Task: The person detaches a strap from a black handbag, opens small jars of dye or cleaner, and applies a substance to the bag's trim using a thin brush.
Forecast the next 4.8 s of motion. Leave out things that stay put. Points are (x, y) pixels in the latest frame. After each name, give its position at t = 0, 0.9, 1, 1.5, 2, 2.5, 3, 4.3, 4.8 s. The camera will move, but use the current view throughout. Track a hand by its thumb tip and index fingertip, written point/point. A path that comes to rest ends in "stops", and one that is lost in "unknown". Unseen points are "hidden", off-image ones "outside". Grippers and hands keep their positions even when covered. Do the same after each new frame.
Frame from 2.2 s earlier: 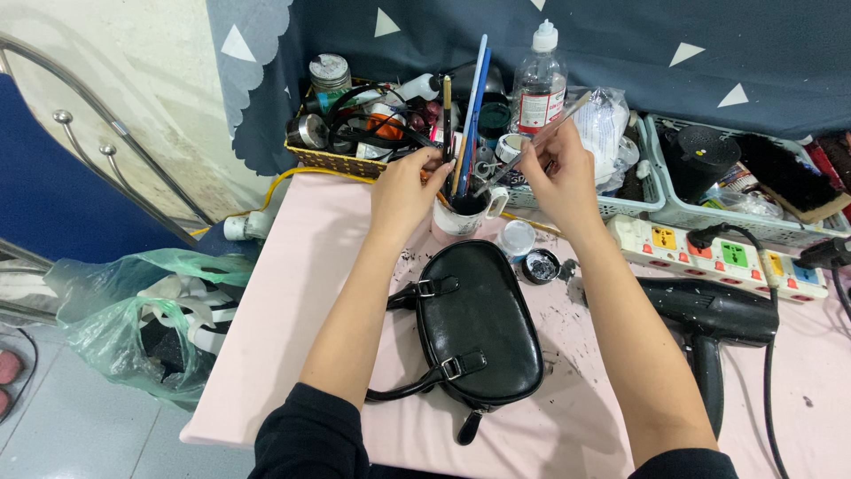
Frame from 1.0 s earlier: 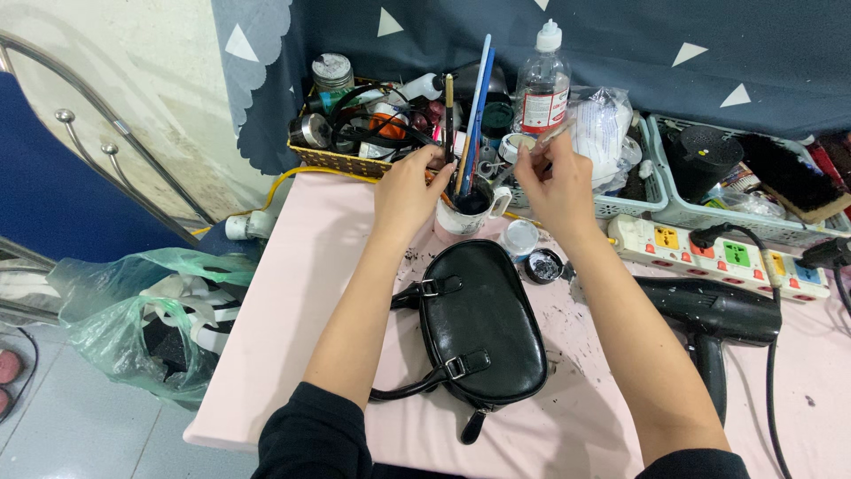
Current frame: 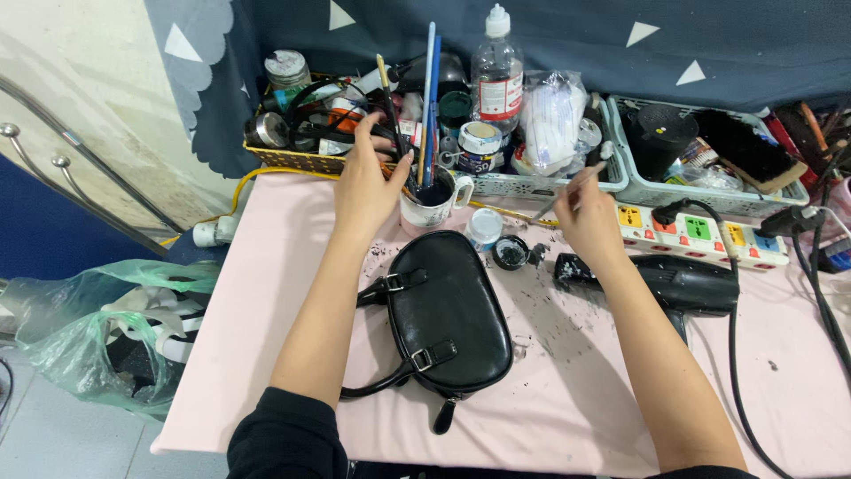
thin clear-handled paintbrush: (570, 190) (573, 213) (578, 210) (571, 217) (578, 158) (434, 149) (429, 155) (469, 145) (473, 149)
bunch of paintbrushes: (419, 126) (424, 133) (424, 133) (424, 133) (424, 133) (424, 132) (422, 129) (403, 126) (392, 129)
left hand: (412, 160)/(376, 116) (509, 322)/(495, 319) (501, 326)/(486, 323) (482, 235)/(471, 227) (419, 147)/(372, 117) (409, 156)/(402, 135) (417, 159)/(410, 136) (433, 161)/(411, 138) (432, 157)/(411, 142)
right hand: (556, 197)/(570, 190) (572, 202)/(586, 203) (573, 204)/(586, 205) (574, 207)/(587, 209) (545, 160)/(555, 161) (448, 146)/(453, 138) (441, 161)/(445, 139) (465, 146)/(475, 144) (464, 148)/(477, 148)

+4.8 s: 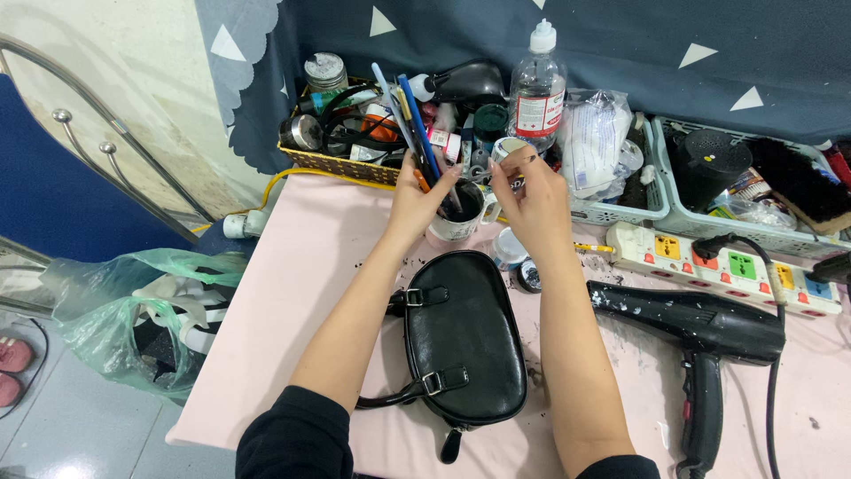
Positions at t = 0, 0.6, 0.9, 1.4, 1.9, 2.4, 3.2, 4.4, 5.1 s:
thin clear-handled paintbrush: (500, 170) (495, 176) (494, 178) (495, 179) (493, 178) (492, 177) (448, 165) (536, 205) (543, 203)
left hand: (457, 172)/(437, 156) (441, 171)/(433, 160) stops
right hand: (491, 169)/(505, 170) (488, 171)/(500, 176) (483, 175)/(497, 179) (482, 176)/(494, 179) (482, 178)/(490, 177) (484, 174)/(497, 178) (454, 169)/(466, 159) (533, 207)/(544, 200) (535, 205)/(540, 204)

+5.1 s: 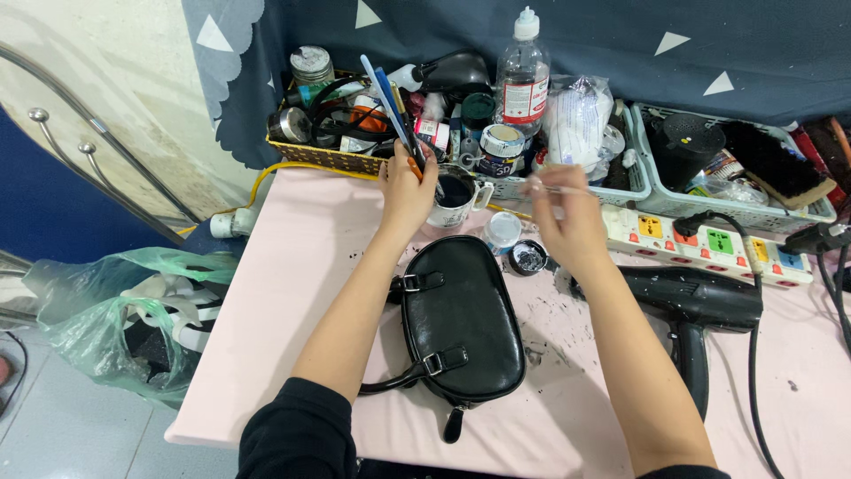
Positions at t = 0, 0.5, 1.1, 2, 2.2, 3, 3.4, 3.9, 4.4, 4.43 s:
thin clear-handled paintbrush: (539, 186) (482, 172) (469, 163) (601, 217) (602, 227) (600, 236) (615, 236) stops
left hand: (432, 160)/(424, 149) (433, 161)/(424, 150) (431, 160)/(422, 149) (435, 160)/(425, 149) (436, 161)/(423, 147) (457, 154)/(395, 113) (546, 265)/(538, 239) (516, 279)/(508, 277) (521, 286)/(505, 276) (521, 286)/(505, 276)
right hand: (530, 189)/(535, 187) (475, 174)/(488, 170) (464, 168)/(478, 164) (589, 204)/(600, 202) (577, 223)/(588, 221) (605, 225)/(615, 227) (623, 218)/(637, 223) (607, 234)/(620, 235) stops

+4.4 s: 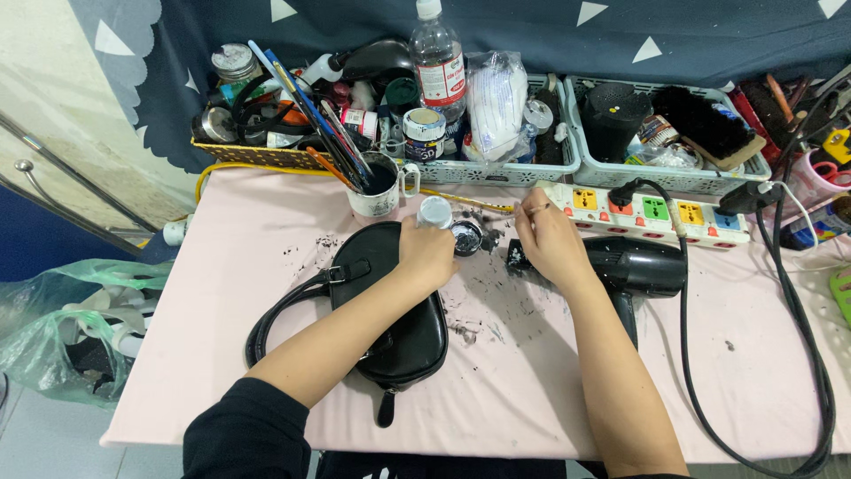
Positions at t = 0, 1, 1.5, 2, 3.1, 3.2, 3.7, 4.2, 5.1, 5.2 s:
thin clear-handled paintbrush: (531, 213) (530, 208) (558, 203) (545, 209) (548, 206) (560, 205) (627, 225) (515, 236) (504, 245) (509, 248)
small open white jar: (435, 214) (435, 214) (435, 214) (435, 214) (443, 212) (446, 213) (456, 202) stops
left hand: (455, 269)/(438, 260) (466, 264)/(439, 258) (453, 248)/(441, 241) (445, 239)/(438, 228) (438, 238)/(431, 201) (441, 237)/(438, 197) (450, 224)/(457, 178) stops
right hand: (522, 210)/(533, 211) (533, 196)/(544, 203) (571, 188)/(576, 198) (547, 202)/(551, 205) (560, 196)/(561, 204) (571, 194)/(571, 203) (633, 210)/(635, 215) (537, 234)/(541, 239) (502, 241)/(506, 243) (504, 241)/(508, 242)

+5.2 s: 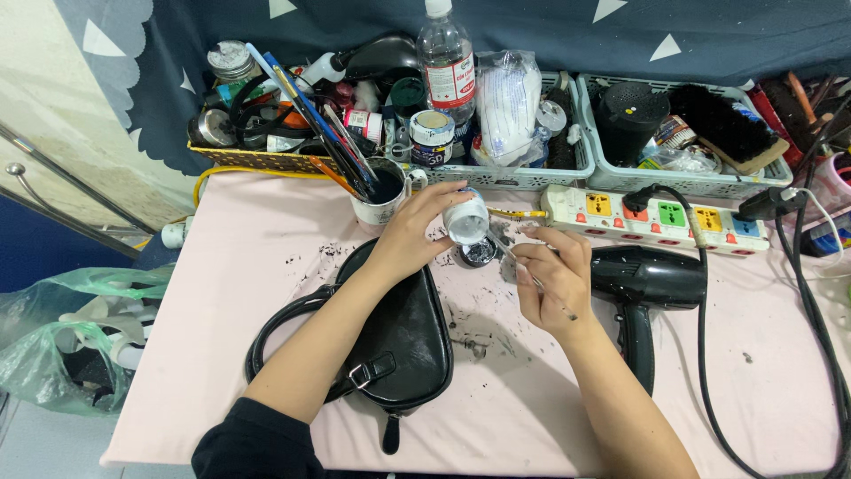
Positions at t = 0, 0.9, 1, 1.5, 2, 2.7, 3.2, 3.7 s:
thin clear-handled paintbrush: (524, 269) (504, 267) (517, 268) (516, 267) (516, 259) stops
right hand: (518, 260)/(524, 263) (501, 262)/(508, 263) (506, 260)/(512, 260) (508, 257)/(515, 256) (516, 252)/(524, 258) (529, 249)/(534, 249) (519, 253)/(525, 254) (518, 255)/(522, 253)

